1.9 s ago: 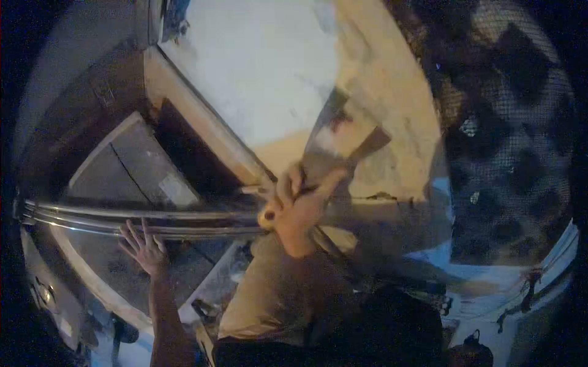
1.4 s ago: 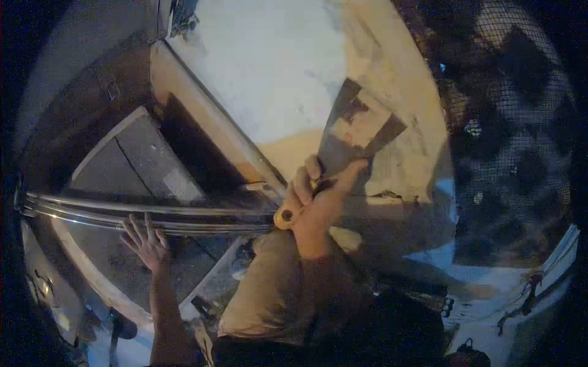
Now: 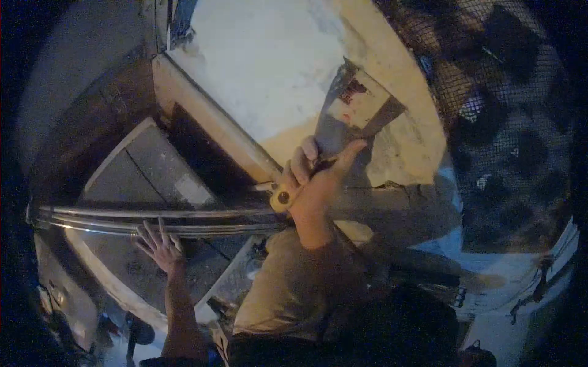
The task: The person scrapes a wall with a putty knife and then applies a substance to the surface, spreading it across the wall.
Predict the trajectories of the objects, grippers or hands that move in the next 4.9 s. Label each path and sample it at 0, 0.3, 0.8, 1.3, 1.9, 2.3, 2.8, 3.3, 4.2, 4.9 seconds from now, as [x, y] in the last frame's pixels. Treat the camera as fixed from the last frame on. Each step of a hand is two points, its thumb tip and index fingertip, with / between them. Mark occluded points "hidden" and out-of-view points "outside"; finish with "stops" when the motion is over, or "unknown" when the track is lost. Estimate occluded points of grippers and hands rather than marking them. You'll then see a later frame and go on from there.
wide metal putty knife with yellow handle: [341, 130] [338, 140] [335, 121] [320, 148] [266, 218] [248, 213] [366, 150] [380, 130] [366, 128] [368, 132]
right hand: [370, 142]/[314, 161] [364, 153]/[308, 170] [363, 138]/[306, 156] [327, 159]/[297, 167] [259, 232]/[256, 230] [248, 242]/[245, 234] [373, 185]/[353, 173] [380, 158]/[374, 134] [351, 160]/[333, 150] [357, 174]/[341, 162]

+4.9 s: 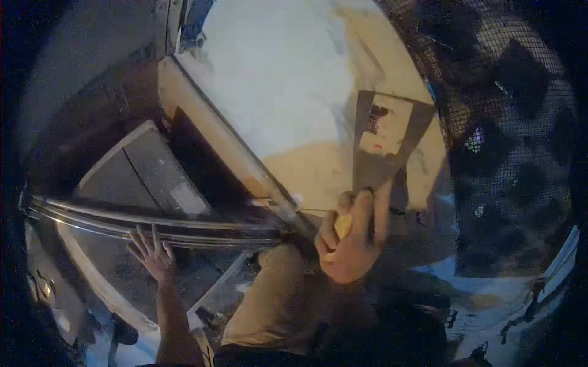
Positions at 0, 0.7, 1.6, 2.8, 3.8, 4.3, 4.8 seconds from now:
wide metal putty knife with yellow handle: [379, 161] [377, 159] [352, 139] [329, 133] [334, 143] [384, 158] [373, 144]
right hand: [363, 204]/[349, 191] [360, 196]/[340, 187] [350, 202]/[360, 160] [326, 176]/[331, 129] [322, 184]/[335, 136] [362, 193]/[367, 168] [358, 177]/[366, 156]

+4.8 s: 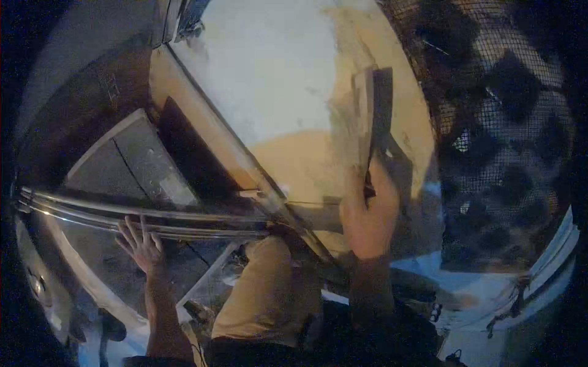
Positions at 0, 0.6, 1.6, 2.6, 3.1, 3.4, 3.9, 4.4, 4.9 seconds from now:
wide metal putty knife with yellow handle: [364, 138] [348, 115] [339, 161] [329, 159] [328, 154] [323, 159] [324, 143] [326, 152] [317, 151]
right hand: [349, 168]/[356, 149] [340, 148]/[349, 125] [327, 183]/[316, 187] [326, 177]/[298, 189] [308, 170]/[293, 183] [309, 174]/[287, 180] [309, 161]/[286, 173] [325, 171]/[293, 186] [316, 166]/[282, 179]

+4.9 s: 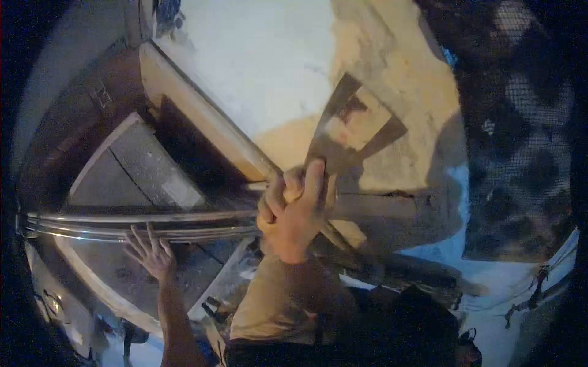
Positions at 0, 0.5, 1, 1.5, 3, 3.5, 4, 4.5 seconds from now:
wide metal putty knife with yellow handle: [335, 147] [337, 139] [354, 121] [351, 142] [287, 247] [283, 244] [290, 246] [397, 239]
right hand: [335, 164]/[296, 183] [333, 170]/[292, 191] [337, 156]/[309, 162] [328, 157]/[310, 169] [290, 279]/[281, 274] [291, 277]/[281, 270] [294, 282]/[291, 269] [370, 277]/[363, 274]

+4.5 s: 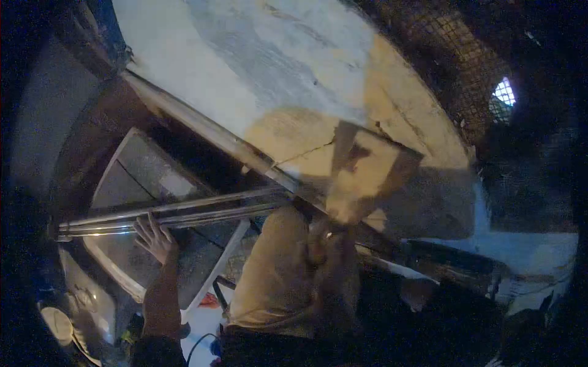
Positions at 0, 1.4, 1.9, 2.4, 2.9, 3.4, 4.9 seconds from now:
wide metal putty knife with yellow handle: [358, 188] [390, 173] [386, 179] [375, 171] [396, 172] [348, 160] [276, 131]
right hand: [321, 239]/[314, 236] [375, 218]/[368, 234] [373, 223]/[359, 222] [355, 219]/[348, 214] [382, 230]/[372, 215] [321, 208]/[305, 207] [271, 159]/[261, 169]

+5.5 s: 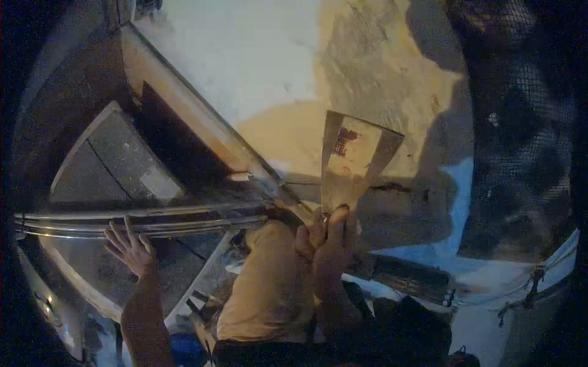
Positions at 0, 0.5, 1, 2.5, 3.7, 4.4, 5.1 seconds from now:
wide metal putty knife with yellow handle: [348, 178] [349, 178] [336, 176] [319, 169] [315, 140] [309, 161] [246, 226]
right hand: [332, 201]/[319, 208] [344, 209]/[324, 211] [332, 213]/[316, 225] [313, 196]/[282, 220] [307, 167]/[267, 167] [294, 181]/[266, 188] [299, 243]/[284, 243]

